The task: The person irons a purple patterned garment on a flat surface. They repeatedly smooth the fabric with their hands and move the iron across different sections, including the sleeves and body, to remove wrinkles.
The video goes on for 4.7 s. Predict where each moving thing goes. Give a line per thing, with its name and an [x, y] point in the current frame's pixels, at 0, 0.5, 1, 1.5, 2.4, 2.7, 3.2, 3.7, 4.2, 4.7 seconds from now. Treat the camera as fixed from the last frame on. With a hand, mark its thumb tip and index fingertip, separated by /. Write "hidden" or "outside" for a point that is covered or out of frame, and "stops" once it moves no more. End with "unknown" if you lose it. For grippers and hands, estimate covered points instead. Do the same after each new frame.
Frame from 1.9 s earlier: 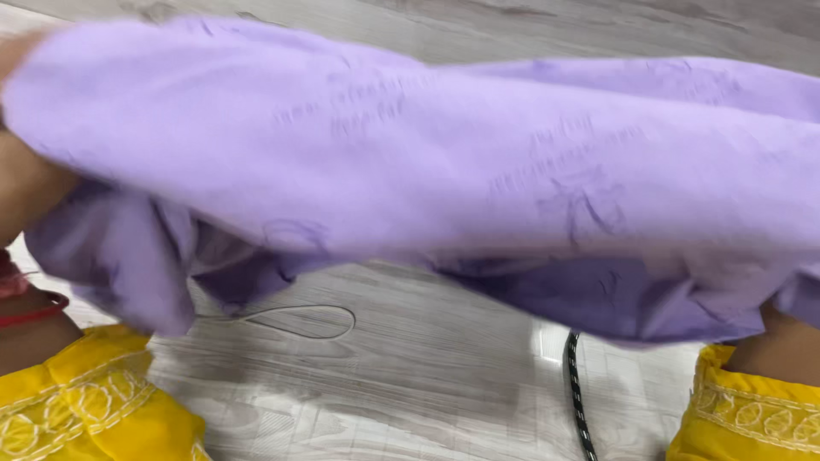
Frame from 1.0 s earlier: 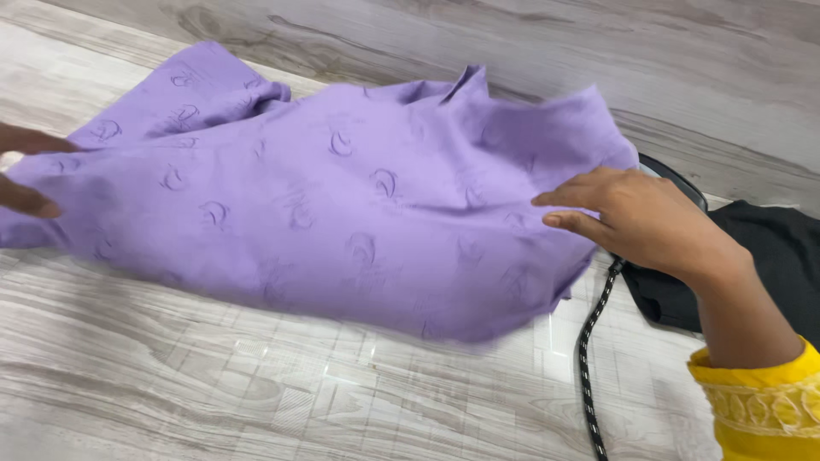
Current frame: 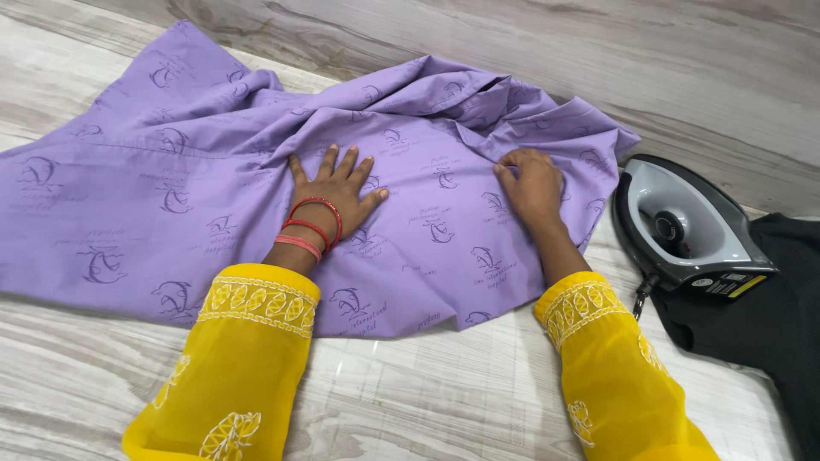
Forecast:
purple patterned garment: [288, 205] [276, 192] [279, 194] [277, 205] [364, 242] [361, 272] [339, 240] [338, 242] [314, 215] [336, 227]
left hand: [382, 193]/[369, 158] [388, 203]/[373, 165] [386, 197]/[369, 150] [379, 127]/[403, 101] [335, 95]/[328, 32] [397, 181]/[395, 186] [319, 200]/[312, 165] [228, 157]/[223, 145] [435, 103]/[429, 96] [448, 221]/[433, 180]
right hand: [496, 170]/[503, 159] [458, 161]/[461, 126] [485, 144]/[496, 137] [566, 209]/[574, 168] [712, 207]/[729, 180] [624, 205]/[626, 180] [473, 248]/[480, 205] [488, 229]/[502, 193] [486, 236]/[497, 204] [492, 241]/[498, 205]

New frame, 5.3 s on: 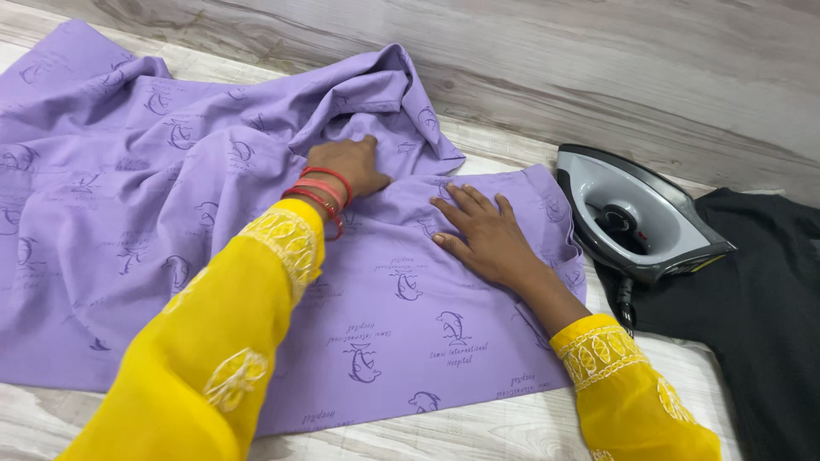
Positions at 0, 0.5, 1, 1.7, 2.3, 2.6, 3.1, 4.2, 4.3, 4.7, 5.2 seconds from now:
purple patterned garment: [256, 199] [278, 215] [245, 214] [249, 229] [198, 222] stops
black and grey electric iron: [632, 214] [632, 214] [632, 214] [649, 199] [488, 285] [507, 214] [469, 235] [405, 294] [419, 264] [409, 377] [533, 241]
left hand: [382, 172]/[368, 154] [447, 159]/[432, 109] [357, 216]/[341, 172] [503, 356]/[510, 304] [383, 229]/[377, 196] [388, 230]/[381, 194] [365, 218]/[364, 184] [331, 202]/[333, 173] [331, 202]/[333, 172] [331, 203]/[334, 173] [374, 240]/[363, 192]
right hand: [436, 239]/[435, 199] [438, 238]/[443, 195] [541, 255]/[540, 241] [595, 225]/[614, 187] [505, 272]/[482, 205] [511, 188]/[506, 149] [452, 216]/[459, 177] [435, 296]/[407, 257] [419, 261]/[414, 226] [455, 389]/[417, 338] [521, 203]/[543, 168]

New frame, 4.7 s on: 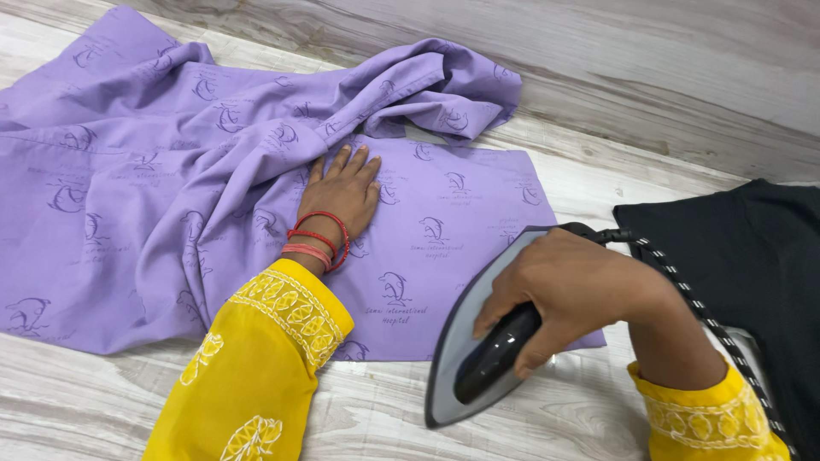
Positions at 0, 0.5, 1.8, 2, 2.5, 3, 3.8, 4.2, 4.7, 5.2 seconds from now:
purple patterned garment: [256, 199] [256, 199] [268, 210] [267, 207] [247, 218] [318, 247] [312, 221] [332, 248] [324, 255] [328, 239]
black and grey electric iron: [497, 333] [579, 219] [518, 262] [512, 223] [439, 246] [533, 269] [592, 228] [555, 244] [546, 242] [545, 236]
left hand: [374, 186]/[375, 157] [418, 221]/[406, 175] [362, 222]/[356, 180] [359, 223]/[362, 184] [343, 185]/[349, 168] [326, 207]/[317, 165] [624, 331]/[617, 266] [534, 442]/[563, 383] outside/[490, 433] [347, 315]/[347, 299]
right hand: [518, 355]/[475, 309] [563, 186]/[585, 152] [501, 256]/[476, 203] [490, 206]/[490, 158] [421, 242]/[414, 193] [530, 275]/[512, 228] [575, 220]/[584, 158] [529, 225]/[540, 186] [528, 219]/[536, 182] [527, 199]/[542, 169]

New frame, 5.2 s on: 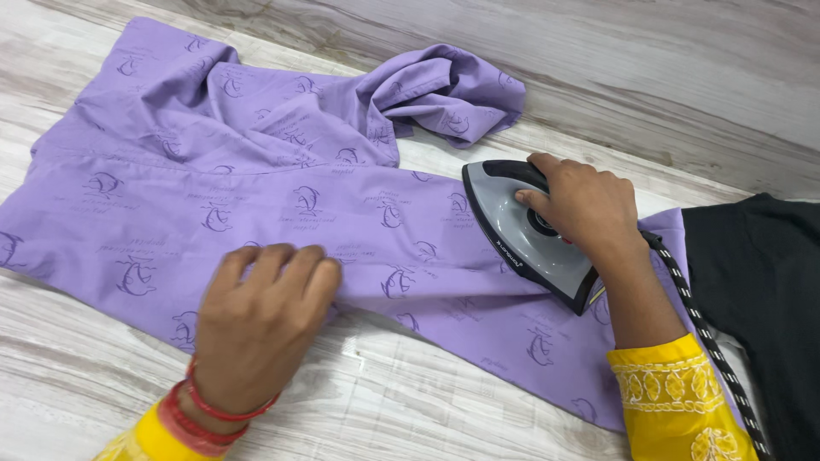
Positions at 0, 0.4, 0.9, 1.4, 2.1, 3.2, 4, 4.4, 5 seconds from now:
purple patterned garment: [320, 218] [318, 214] [334, 232] [330, 232] [343, 244] [354, 243] [344, 230] [376, 225] [375, 217]
black and grey electric iron: [532, 230] [533, 235] [540, 224] [569, 243] [454, 316] [558, 210] [464, 223] [496, 217] [487, 203]
left hand: [329, 286]/[330, 270] [199, 249]/[192, 267] [549, 409]/[548, 389] [437, 276]/[422, 226] [357, 155]/[365, 144] [379, 204]/[387, 165] [550, 443]/[573, 392] [349, 192]/[342, 154] [321, 322]/[307, 317]
right hand: [518, 195]/[535, 167] [515, 222]/[509, 177] [523, 205]/[534, 163] [542, 226]/[544, 167] [457, 324]/[425, 266] [559, 188]/[564, 144] [479, 199]/[456, 156] [502, 213]/[476, 163] [482, 185]/[482, 141]

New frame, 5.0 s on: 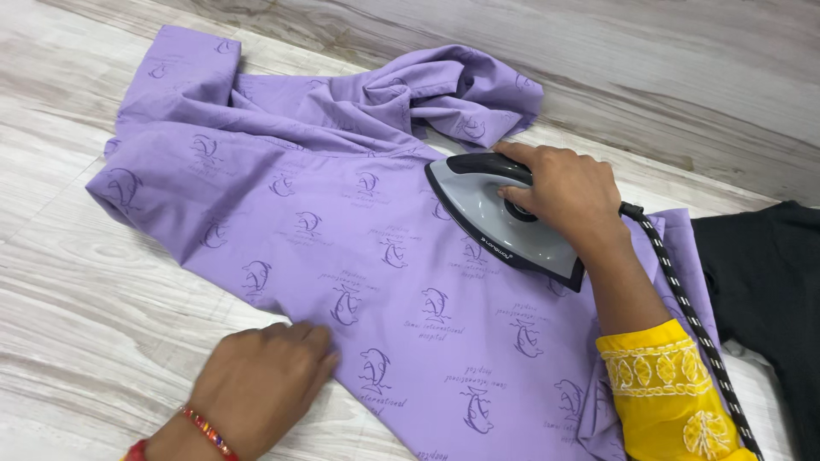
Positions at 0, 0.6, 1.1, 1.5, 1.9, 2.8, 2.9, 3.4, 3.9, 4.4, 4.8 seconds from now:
purple patterned garment: [391, 230] [402, 194] [408, 202] [405, 236] [389, 241] [408, 248] [407, 244] [407, 244] [391, 227] [391, 251] [439, 233]
black and grey electric iron: [506, 215] [507, 214] [505, 214] [505, 216] [500, 227] [535, 214] [520, 223] [437, 366] [592, 242] [493, 270] [515, 213]
left hand: [335, 341]/[320, 335] [388, 231]/[386, 196] [356, 234]/[352, 217] [153, 243]/[169, 236] [278, 279]/[294, 269] [367, 195]/[372, 165] [372, 202]/[380, 171] [366, 202]/[376, 171] [420, 308]/[434, 248] [616, 394]/[612, 329] [488, 403]/[505, 332]
right hand: [502, 196]/[501, 149] [501, 193]/[501, 146] [501, 193]/[500, 149] [499, 194]/[499, 150] [485, 218]/[482, 169] [533, 206]/[516, 160] [519, 218]/[499, 171] [484, 366]/[420, 334] [602, 228]/[590, 189] [496, 259]/[479, 201] [509, 193]/[507, 149]

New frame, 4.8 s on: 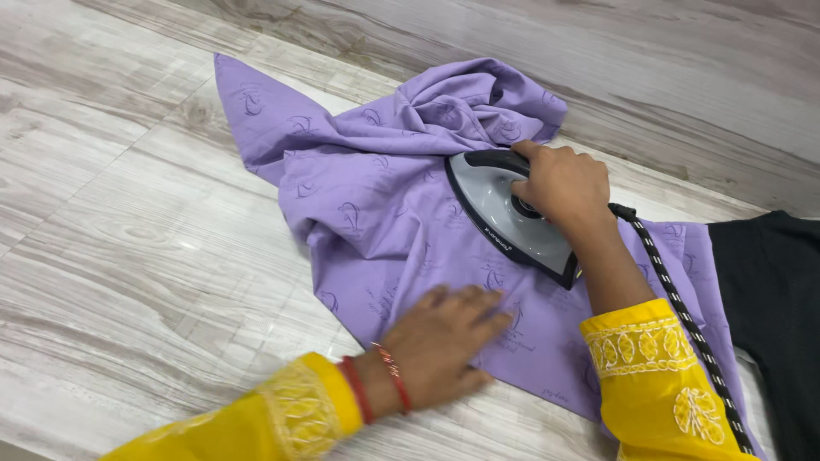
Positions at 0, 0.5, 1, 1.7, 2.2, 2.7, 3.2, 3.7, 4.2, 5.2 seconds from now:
purple patterned garment: [442, 230] [434, 247] [452, 255] [438, 258] [423, 269] [397, 247] [379, 236] [369, 245] [369, 245] [342, 255]
black and grey electric iron: [515, 211] [505, 220] [537, 208] [515, 220] [490, 235] [467, 201] [346, 173] [326, 225] [516, 233] [699, 197]
left hand: [486, 388]/[503, 322] [427, 391]/[421, 377] [241, 244]/[222, 224] [302, 164]/[309, 150] [311, 187]/[318, 183] [251, 159]/[270, 161] [243, 174]/[270, 143] [270, 173]/[282, 161] [290, 194]/[279, 151] [144, 202]/[162, 190]
right hand: [509, 192]/[509, 151] [484, 194]/[502, 165] [518, 183]/[541, 158] [494, 194]/[509, 167] [475, 226]/[464, 186] [452, 189]/[454, 150] [324, 161]/[317, 119] [316, 227]/[286, 186] [494, 217]/[496, 178] [692, 180]/[708, 138]

